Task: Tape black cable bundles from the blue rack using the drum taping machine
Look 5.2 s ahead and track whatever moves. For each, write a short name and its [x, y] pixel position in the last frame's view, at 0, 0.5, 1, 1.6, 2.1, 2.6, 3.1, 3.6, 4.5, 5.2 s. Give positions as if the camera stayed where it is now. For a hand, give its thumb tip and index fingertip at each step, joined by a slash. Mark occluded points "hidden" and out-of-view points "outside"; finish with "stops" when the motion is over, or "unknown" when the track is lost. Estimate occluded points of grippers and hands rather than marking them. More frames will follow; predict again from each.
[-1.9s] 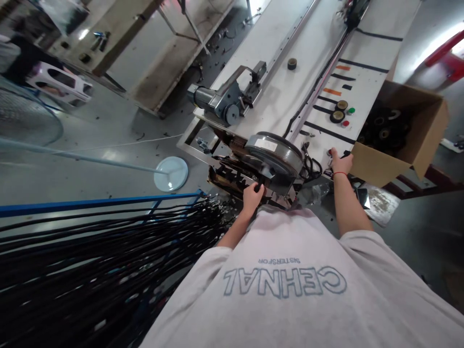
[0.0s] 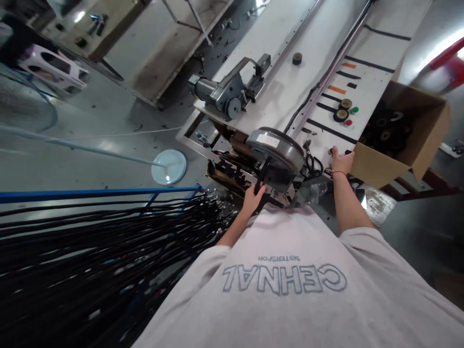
black cable bundle: [300, 107] [301, 107] [303, 108] [304, 107] [305, 109] [305, 109] [303, 109] [303, 110] [303, 110] [309, 108]
left hand: [263, 189]/[263, 194] [245, 207]/[242, 214] [253, 192]/[252, 200] [264, 179]/[261, 185] [259, 185]/[258, 185] [259, 177]/[264, 183] [261, 189]/[263, 189] [258, 183]/[258, 189] [260, 187]/[265, 194] [263, 170]/[261, 185]

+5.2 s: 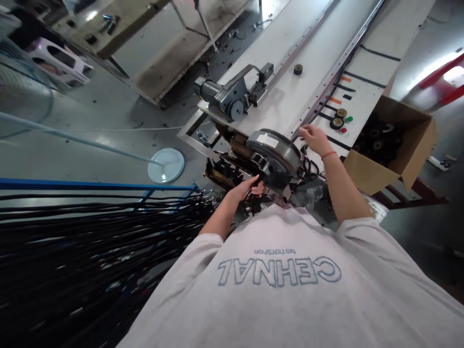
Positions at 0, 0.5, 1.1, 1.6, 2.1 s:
black cable bundle: [307, 114] [307, 113] [302, 121] [299, 121] [298, 117]
black scissors: [308, 167] [308, 167] [309, 172] [269, 186] [309, 170]
left hand: [261, 171]/[259, 185] [269, 167]/[261, 166] [251, 160]/[248, 168] [252, 155]/[245, 158] [248, 158]/[245, 166]
right hand: [299, 129]/[300, 132] [289, 137]/[290, 142] [310, 183]/[311, 180] [266, 173]/[256, 203] [299, 173]/[301, 186]

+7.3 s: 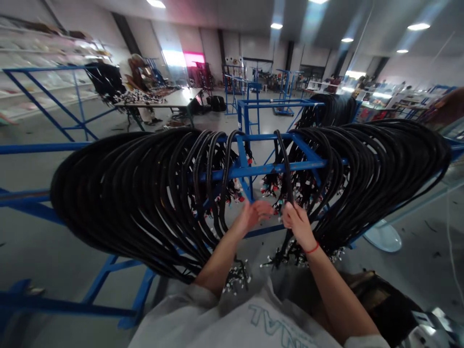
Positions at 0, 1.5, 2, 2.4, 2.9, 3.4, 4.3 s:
black cable bundle: [287, 174] [311, 178] [311, 178] [311, 178] hidden hidden hidden
black cable bundle: [228, 162] [241, 163] [264, 200] [282, 231] outside outside outside
left hand: [250, 196]/[269, 207] [223, 131]/[230, 137] [307, 254]/[295, 268] [296, 255]/[304, 254] outside outside outside
right hand: [285, 203]/[288, 217] [326, 287]/[317, 293] [314, 249]/[300, 238] unknown

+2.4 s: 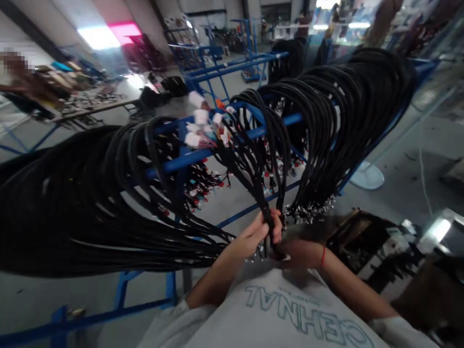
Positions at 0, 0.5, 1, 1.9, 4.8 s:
black cable bundle: [262, 203] outside outside [379, 293] [422, 322]
left hand: [263, 224]/[277, 219] [425, 332]/[379, 340] outside/[385, 332] [398, 291]/[380, 285] [397, 318]/[400, 314]

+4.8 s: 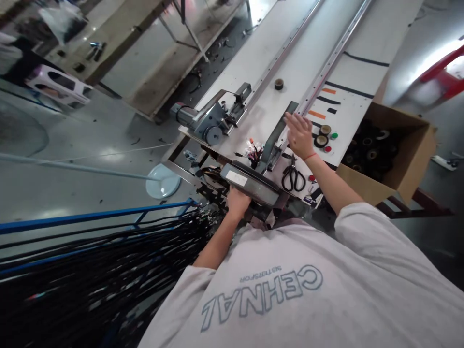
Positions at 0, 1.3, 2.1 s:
black cable bundle: [248, 164] hidden [245, 197]
right hand: [287, 127]/[283, 124] [324, 156]/[340, 150] [319, 168]/[337, 166]

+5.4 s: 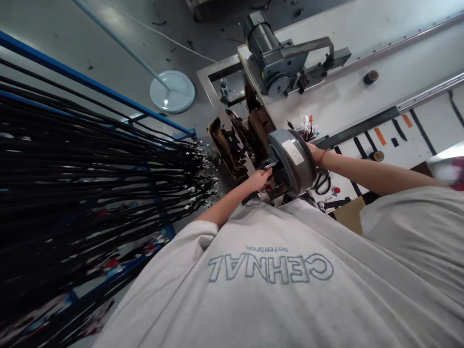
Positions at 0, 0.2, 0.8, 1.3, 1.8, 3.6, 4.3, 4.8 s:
left hand: [275, 168]/[270, 182] [269, 180]/[262, 189] [268, 174]/[262, 184] [266, 173]/[258, 183] [260, 176]/[255, 185] [234, 194]/[230, 196] [256, 180]/[251, 186] [259, 177]/[255, 185]

